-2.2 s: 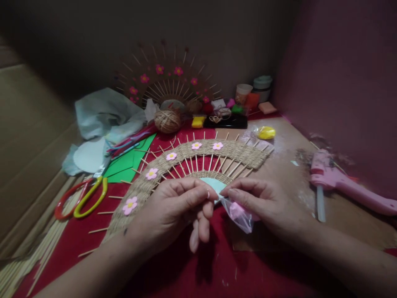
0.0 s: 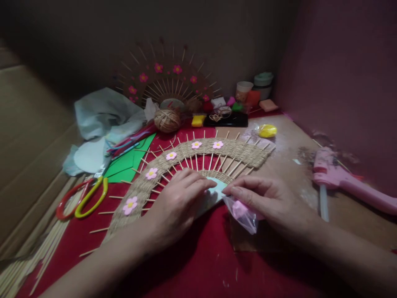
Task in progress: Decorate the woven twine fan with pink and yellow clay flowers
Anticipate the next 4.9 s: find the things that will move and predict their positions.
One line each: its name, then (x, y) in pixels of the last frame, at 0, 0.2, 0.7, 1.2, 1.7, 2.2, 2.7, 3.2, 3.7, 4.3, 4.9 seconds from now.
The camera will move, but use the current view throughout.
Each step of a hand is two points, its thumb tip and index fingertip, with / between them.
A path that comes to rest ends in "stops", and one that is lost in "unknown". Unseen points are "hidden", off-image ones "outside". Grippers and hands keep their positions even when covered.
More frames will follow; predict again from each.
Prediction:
plastic bag of pink clay: (243, 214) (242, 214) (242, 214) (241, 213) (236, 215) (234, 220) (236, 212) (237, 224) (243, 227) (243, 232) (245, 221)
small pink clay ball: hidden hidden hidden hidden hidden hidden (211, 217) (213, 196) (221, 198) (210, 191) (199, 184)
left hand: (209, 196)/(221, 191) (209, 197)/(218, 195) (209, 196)/(211, 201) (213, 211)/(228, 208) (221, 213)/(229, 213) (224, 219)/(224, 221) (213, 215)/(208, 224) (214, 196)/(212, 202) (220, 204)/(226, 200) (217, 215)/(226, 215) (206, 188)/(211, 185)
right hand: (228, 190)/(225, 200) (227, 191)/(226, 200) (228, 191)/(226, 201) (228, 191)/(226, 201) (228, 191)/(224, 202) (225, 196)/(220, 206) (231, 191)/(223, 197) (227, 199)/(219, 202) (224, 201)/(222, 211) (222, 208)/(231, 220) (226, 196)/(227, 203)

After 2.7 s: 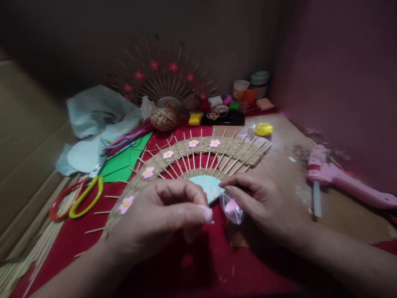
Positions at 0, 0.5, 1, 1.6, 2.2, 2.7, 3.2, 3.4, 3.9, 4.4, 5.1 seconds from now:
plastic bag of pink clay: (233, 209) (233, 221) (239, 223) (239, 229) (241, 217) stops
small pink clay ball: (207, 214) (210, 193) (217, 196) (207, 189) (195, 182) (181, 170) (175, 170) (178, 169) (136, 156) hidden hidden
left hand: (209, 212)/(205, 221) (211, 193)/(209, 199) (216, 202)/(223, 198) (214, 212)/(222, 212) (202, 186)/(207, 183) (190, 174)/(190, 173) (188, 175)/(178, 169) (188, 172)/(187, 164) (156, 159)/(147, 167) (150, 155)/(158, 161) (184, 183)/(177, 181)
right hand: (228, 189)/(220, 194) (223, 196)/(215, 199) (220, 199)/(219, 209) (218, 205)/(227, 217) (223, 193)/(223, 200) (222, 191)/(228, 200) (222, 192)/(226, 200) (222, 194)/(227, 202) stops

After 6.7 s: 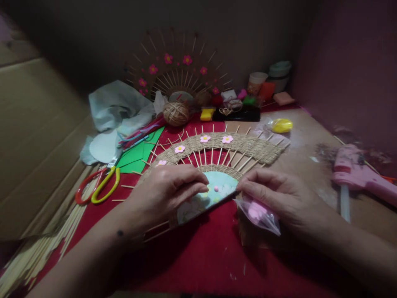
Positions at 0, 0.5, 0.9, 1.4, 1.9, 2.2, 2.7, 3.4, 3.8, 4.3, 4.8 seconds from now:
plastic bag of pink clay: (259, 215) (259, 216) (259, 216) (259, 217) (255, 227) (254, 225) (257, 211) (252, 210) (252, 210) (248, 220) (250, 212)
small pink clay ball: hidden hidden hidden hidden hidden (233, 194) (250, 230) hidden hidden hidden (226, 198)
left hand: (205, 189)/(207, 191) (204, 197)/(204, 200) (205, 199)/(203, 201) (211, 188)/(219, 180) (231, 205)/(239, 201) (223, 200)/(231, 197) (236, 229)/(253, 228) (233, 214)/(241, 212) (238, 225)/(250, 209) (237, 220)/(242, 222) (226, 198)/(236, 199)
right hand: (239, 184)/(243, 196) (239, 185)/(240, 195) (238, 187)/(241, 196) (237, 186)/(236, 201) (232, 196)/(235, 213) (235, 187)/(232, 207) (239, 176)/(230, 187) (238, 178)/(230, 187) (238, 178)/(232, 188) (232, 193)/(226, 196) (237, 188)/(231, 194)

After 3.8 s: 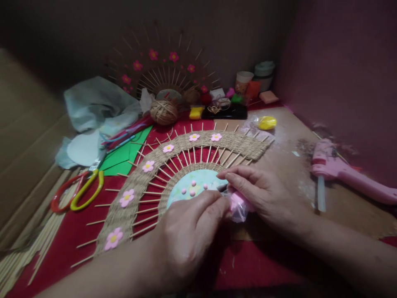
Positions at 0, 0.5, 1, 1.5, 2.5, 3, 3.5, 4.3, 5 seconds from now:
plastic bag of pink clay: (238, 205) (235, 216) (237, 207) (237, 207) (238, 205) (238, 205) (233, 204) stops
left hand: (225, 221)/(236, 205) (225, 216)/(229, 218) (213, 195)/(222, 196) (215, 193)/(220, 189) (212, 190)/(225, 201) (224, 212)/(230, 214) (223, 209)/(233, 205) (214, 196)/(219, 201) (210, 189)/(215, 193)
right hand: (225, 175)/(219, 186) (219, 190)/(214, 193) (224, 185)/(219, 191) (224, 184)/(220, 191) (225, 181)/(220, 188) (224, 179)/(222, 190) stops

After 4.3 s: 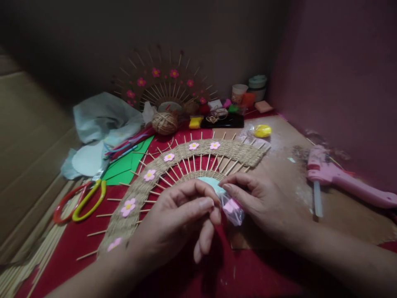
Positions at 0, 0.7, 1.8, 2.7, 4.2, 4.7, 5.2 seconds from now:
plastic bag of pink clay: (233, 209) (232, 210) (233, 212) (235, 210) (233, 221) (236, 219) (237, 217)
small pink clay ball: hidden (207, 197) (210, 197) hidden hidden hidden (187, 175)
left hand: (211, 203)/(217, 207) (208, 196)/(213, 199) (211, 194)/(216, 196) (190, 175)/(197, 184) (194, 180)/(195, 177) (198, 180)/(197, 181) (196, 179)/(195, 174)
right hand: (226, 187)/(222, 196) (224, 187)/(222, 198) (225, 189)/(221, 200) (227, 185)/(222, 194) (230, 202)/(225, 205) (233, 198)/(231, 206) (233, 196)/(228, 203)

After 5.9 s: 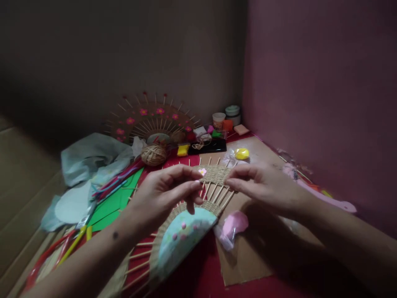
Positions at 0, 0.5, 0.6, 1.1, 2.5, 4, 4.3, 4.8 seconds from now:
small pink clay ball: (202, 180) hidden hidden hidden (219, 172) hidden hidden hidden
left hand: (203, 184)/(205, 181) (221, 172)/(222, 175) (223, 172)/(222, 175) (222, 175)/(221, 178) (210, 173)/(222, 172) (226, 172)/(223, 176) (227, 173)/(223, 177) (222, 179)/(227, 180)
right hand: (226, 180)/(227, 192) (242, 157)/(235, 157) (242, 156)/(236, 158) (239, 160)/(234, 161) (237, 162)/(235, 167) (239, 161)/(235, 164) stops

